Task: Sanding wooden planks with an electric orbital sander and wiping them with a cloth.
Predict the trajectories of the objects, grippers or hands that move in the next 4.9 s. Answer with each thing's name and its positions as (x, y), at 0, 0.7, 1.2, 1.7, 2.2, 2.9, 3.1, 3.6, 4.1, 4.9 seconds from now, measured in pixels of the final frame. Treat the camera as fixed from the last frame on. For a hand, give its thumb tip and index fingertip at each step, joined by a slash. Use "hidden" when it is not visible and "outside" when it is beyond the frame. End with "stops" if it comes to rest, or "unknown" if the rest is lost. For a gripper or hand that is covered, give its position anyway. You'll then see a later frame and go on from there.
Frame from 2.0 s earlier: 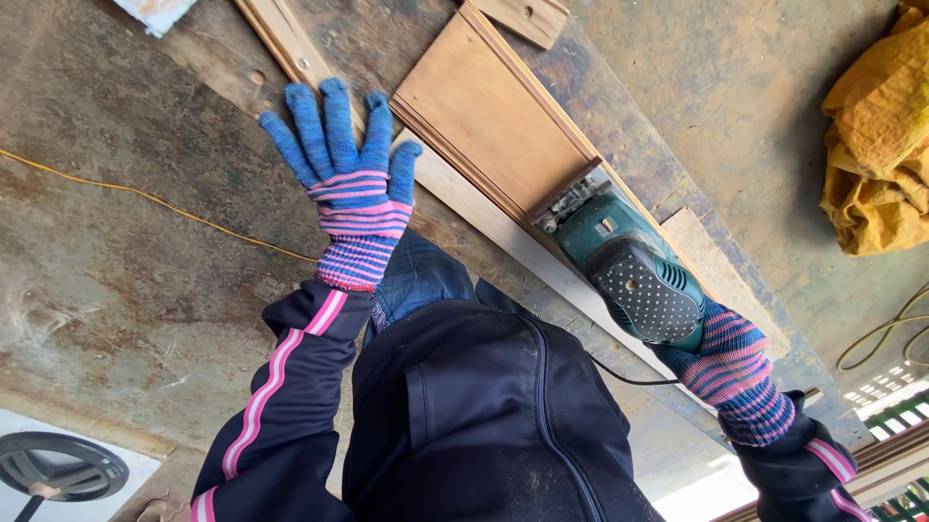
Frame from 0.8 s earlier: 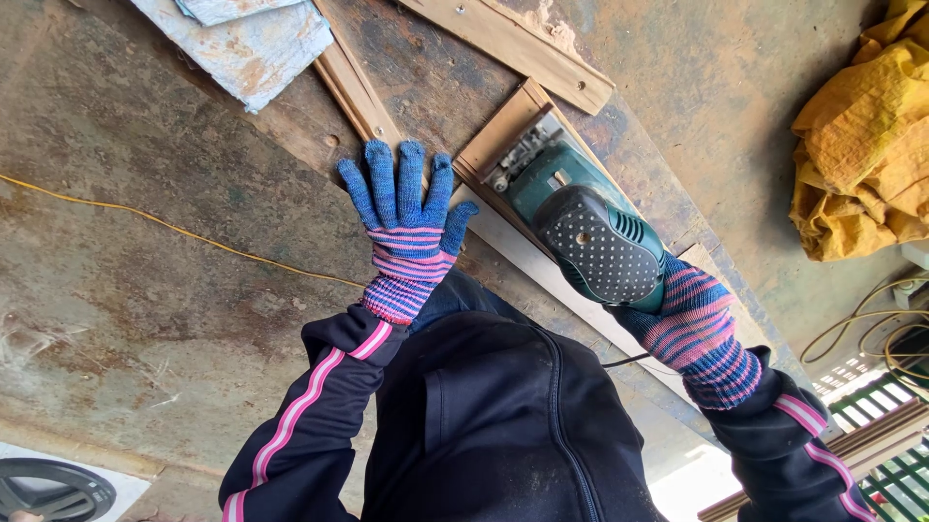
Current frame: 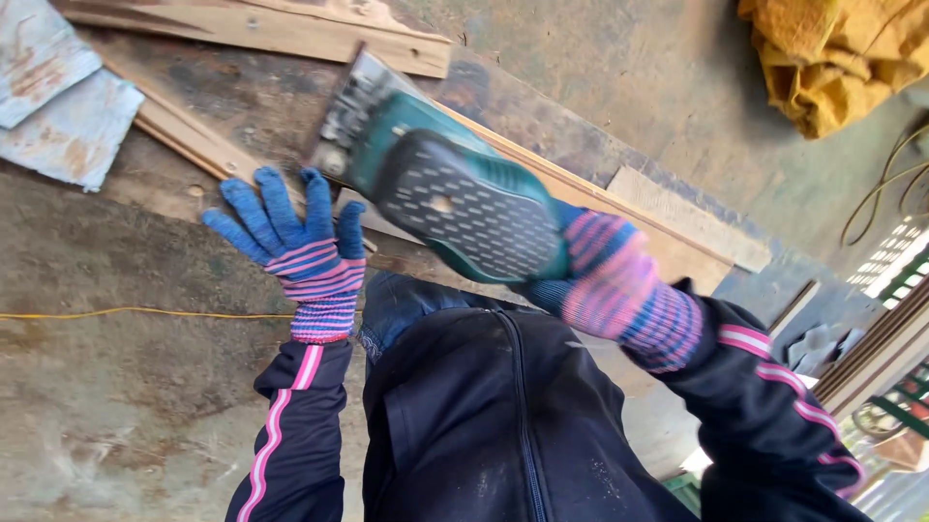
teal electric orbital sander: (436, 181) (713, 320) (744, 332) (733, 321) (751, 316) (708, 316) (700, 315) (694, 301) (661, 287) (625, 262)
left hand: (360, 205)/(312, 166) (515, 286)/(486, 258) (590, 308)/(569, 275) (590, 308)/(569, 276) (595, 309)/(569, 278) (588, 314)/(565, 278) (587, 315)/(565, 279) (582, 319)/(560, 281) (554, 312)/(526, 277) (506, 312)/(473, 276)
right hand: (519, 285)/(519, 229) (744, 382)/(745, 352) (765, 378)/(747, 347) (753, 364)/(737, 338) (759, 364)/(739, 336) (735, 364)/(730, 337) (727, 361)/(724, 334) (725, 347)/(717, 317) (703, 338)/(688, 306) (669, 318)/(656, 282)

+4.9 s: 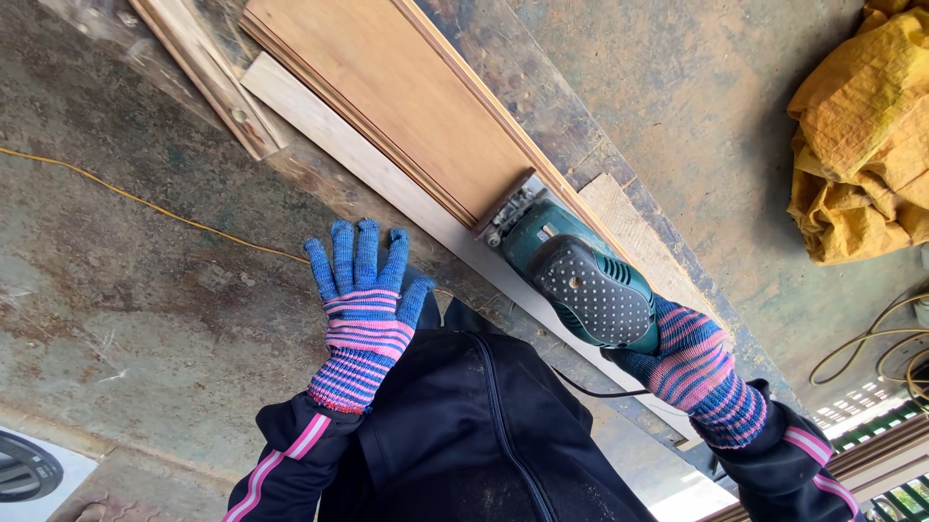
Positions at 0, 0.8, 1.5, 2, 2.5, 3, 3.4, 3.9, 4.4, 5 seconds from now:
teal electric orbital sander: (572, 270) (788, 394) (823, 489) (829, 482) (815, 487) stops
left hand: (428, 286)/(399, 230) (475, 262)/(491, 200) (633, 408)/(665, 366) (644, 428)/(678, 391) (677, 457)/(696, 417) outside outside outside outside outside
right hand: (611, 360)/(612, 313) (694, 471)/(719, 409) (754, 502)/(762, 485) (769, 491)/(775, 475) outside outside outside outside outside outside

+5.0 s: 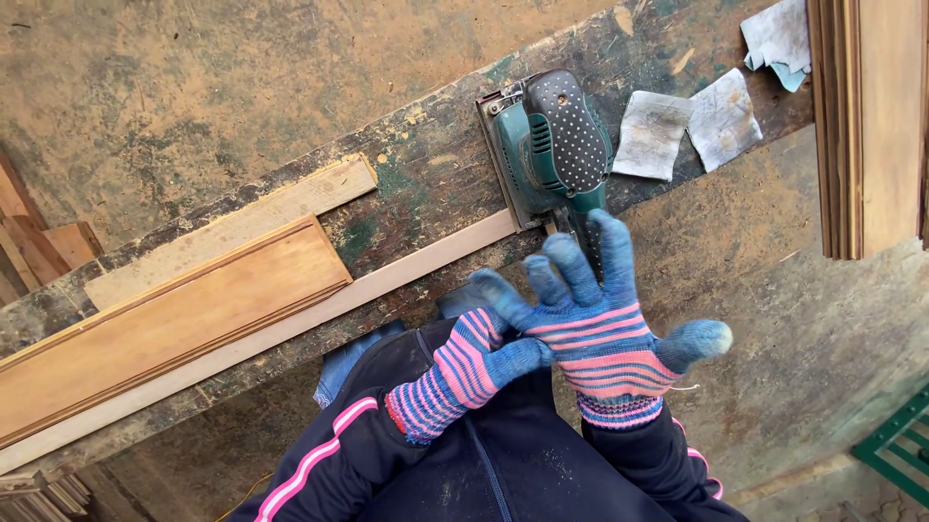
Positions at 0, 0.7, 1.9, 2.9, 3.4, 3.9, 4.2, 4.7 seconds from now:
folded pale blue-grey cloth: (650, 135) (650, 135) (451, 353) (363, 233) (459, 200) (462, 199) (483, 184) (344, 235)
left hand: (545, 351)/(553, 327) (474, 312)/(484, 291) (373, 407)/(395, 380) (94, 360)/(39, 339) (111, 338)/(65, 313) (120, 339)/(75, 314) (130, 340)/(85, 315) (123, 342)/(75, 318)
right hand: (733, 337)/(601, 209) (658, 235)/(705, 163) (482, 368)/(479, 349) (292, 293)/(269, 262) (372, 247)/(379, 239) (374, 227)/(380, 207) (394, 251)/(385, 220) (242, 312)/(216, 281)

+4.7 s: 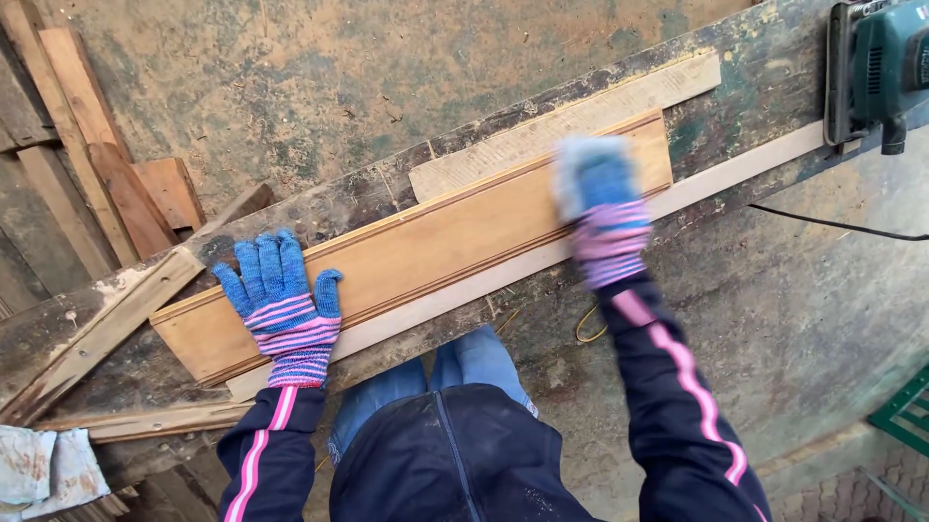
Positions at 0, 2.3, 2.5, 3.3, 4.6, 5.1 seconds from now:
folded pale blue-grey cloth: (589, 174) (405, 251) (594, 152) (386, 278) (391, 265) (528, 208)
left hand: (340, 271)/(288, 234) (343, 271)/(293, 237) (343, 271)/(294, 239) (344, 274)/(300, 245) (262, 276)/(201, 285) unknown
right hand: (483, 245)/(472, 205) (483, 228)/(478, 197) (501, 218)/(492, 187) (411, 290)/(391, 270) (431, 274)/(410, 269) (543, 226)/(519, 214)

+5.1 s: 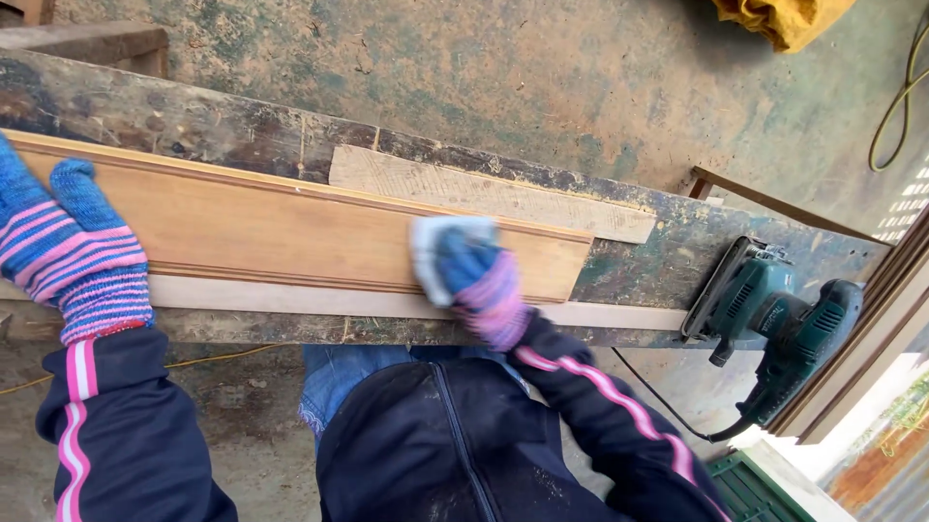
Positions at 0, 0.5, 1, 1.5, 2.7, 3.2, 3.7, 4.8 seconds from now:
folded pale blue-grey cloth: (450, 257) (431, 274) (406, 293) (74, 270) outside outside (16, 230) outside
right hand: (454, 282)/(440, 260) (425, 297)/(411, 281) (395, 315)/(379, 298) (102, 298)/(52, 281) outside outside (35, 252)/outside outside

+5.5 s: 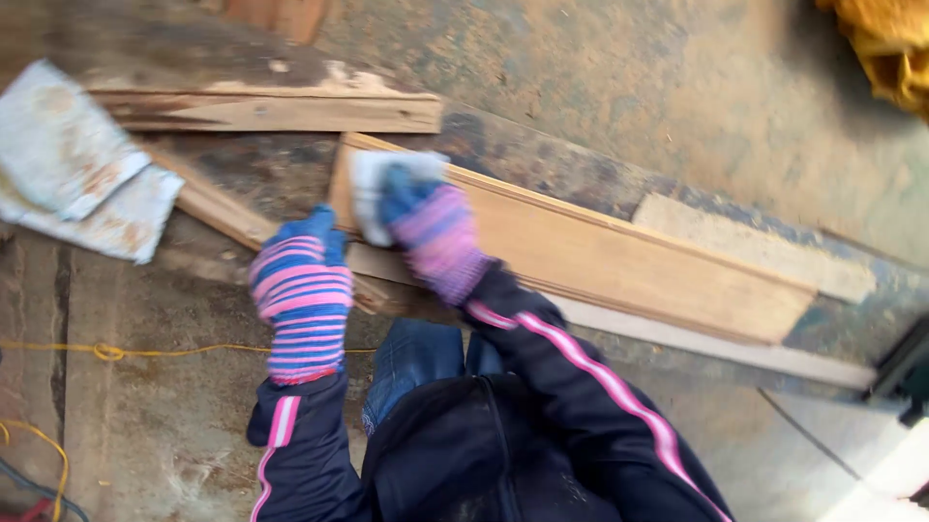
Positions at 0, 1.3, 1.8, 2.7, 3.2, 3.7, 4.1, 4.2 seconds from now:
folded pale blue-grey cloth: (393, 191) (580, 244) (666, 281) (762, 284) (824, 340) (662, 287) (749, 293) (673, 280)
left hand: (344, 236)/(324, 215) (561, 187)/(569, 155) (550, 191)/(558, 162) (551, 186)/(553, 162) (571, 210)/(573, 179) (585, 217)/(589, 190) stops
right hand: (411, 227)/(398, 203) (597, 259)/(590, 245) (673, 296)/(673, 283) (737, 297)/(749, 279) (842, 344)/(845, 328) (660, 303)/(672, 282) (719, 315)/(731, 290) (678, 296)/(683, 274)

